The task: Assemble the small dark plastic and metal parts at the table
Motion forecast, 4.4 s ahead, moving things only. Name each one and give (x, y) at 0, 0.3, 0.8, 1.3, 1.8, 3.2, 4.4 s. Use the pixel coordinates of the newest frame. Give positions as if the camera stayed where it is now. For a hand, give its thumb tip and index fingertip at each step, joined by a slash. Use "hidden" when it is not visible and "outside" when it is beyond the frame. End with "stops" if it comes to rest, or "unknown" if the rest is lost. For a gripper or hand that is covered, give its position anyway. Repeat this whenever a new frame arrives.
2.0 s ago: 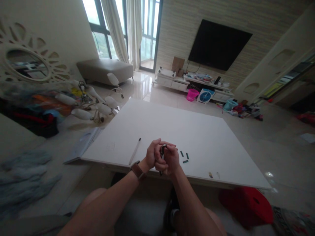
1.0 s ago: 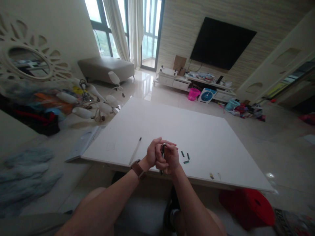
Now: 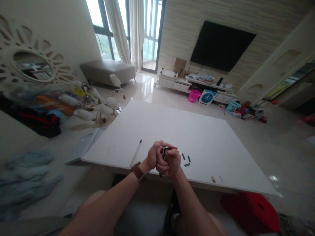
small dark plastic tool with metal tip: (163, 155) (161, 155) (162, 152) (166, 150) (165, 147) (165, 149) (164, 150)
left hand: (164, 140)/(177, 149) (161, 140)/(175, 150) (162, 137)/(175, 145) stops
right hand: (167, 149)/(160, 156) (160, 150)/(157, 155) (161, 145)/(156, 149) (170, 145)/(167, 147) (168, 142)/(164, 147) (165, 145)/(163, 149) (165, 145)/(163, 149)

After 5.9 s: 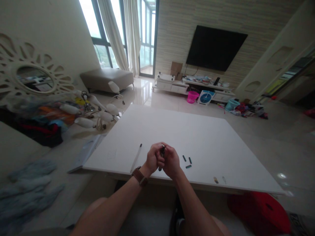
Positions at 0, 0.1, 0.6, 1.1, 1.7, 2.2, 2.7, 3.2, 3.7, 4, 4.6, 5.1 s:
small dark plastic tool with metal tip: (162, 153) (162, 154) (163, 154) (162, 155) (161, 156) (160, 162) (160, 164) stops
right hand: (165, 146)/(159, 152) (164, 144)/(159, 150) (165, 144)/(159, 148) (164, 145)/(158, 151) (164, 149)/(157, 158) (163, 157)/(157, 169) (160, 151)/(157, 167) (159, 152)/(158, 170) (158, 152)/(158, 170) (160, 150)/(157, 168) (159, 156)/(157, 169) (160, 155)/(157, 168)

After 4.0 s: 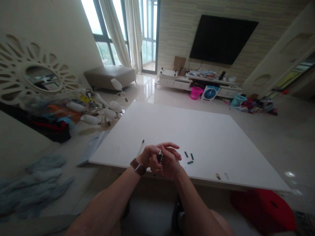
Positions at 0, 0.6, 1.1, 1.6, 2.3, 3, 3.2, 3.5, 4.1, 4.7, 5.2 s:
left hand: (158, 152)/(178, 149) (157, 154)/(178, 148) (157, 153)/(176, 145) (157, 150)/(174, 144) (158, 150)/(176, 143) (162, 154)/(176, 146) (163, 155)/(176, 147) (163, 155)/(175, 147) (160, 152)/(176, 145) (160, 153)/(175, 145) (159, 146)/(174, 142)

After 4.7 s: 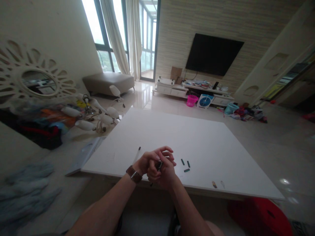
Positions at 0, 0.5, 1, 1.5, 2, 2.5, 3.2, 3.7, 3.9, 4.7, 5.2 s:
small dark plastic tool with metal tip: (158, 167) (155, 162) (156, 161) (158, 164) (159, 165) (159, 166) (159, 167) (159, 165) (159, 165) (165, 156) (168, 154)
left hand: (157, 161)/(171, 152) (156, 154)/(170, 150) (155, 152)/(171, 145) (156, 157)/(171, 151) (158, 160)/(171, 152) (158, 161)/(171, 153) (158, 162)/(171, 154) (158, 161)/(171, 153) (158, 160)/(171, 153) (160, 144)/(167, 143) (167, 151)/(166, 150)
right hand: (159, 150)/(156, 171) (158, 150)/(152, 165) (160, 150)/(153, 166) (159, 150)/(157, 170) (160, 151)/(158, 172) (162, 149)/(157, 172) (163, 149)/(157, 172) (162, 149)/(157, 172) (162, 149)/(157, 172) (170, 142)/(165, 150) (169, 143)/(165, 145)

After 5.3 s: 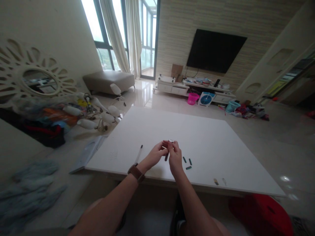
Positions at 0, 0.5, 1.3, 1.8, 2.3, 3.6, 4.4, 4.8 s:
small dark plastic tool with metal tip: (168, 152) (167, 146) (166, 147) (166, 145) (164, 148) (163, 146) (164, 144) (161, 147)
left hand: (170, 150)/(171, 148) (169, 149)/(171, 148) (169, 151)/(171, 150) (170, 148)/(172, 147) (168, 149)/(171, 151) (166, 144)/(167, 150) (168, 147)/(169, 148) (164, 150)/(166, 152)
right hand: (169, 142)/(165, 143) (166, 147)/(169, 141) (165, 150)/(168, 144) (164, 148)/(168, 141) (162, 151)/(165, 145) (163, 149)/(165, 144) (163, 147)/(167, 141) (160, 151)/(162, 146)

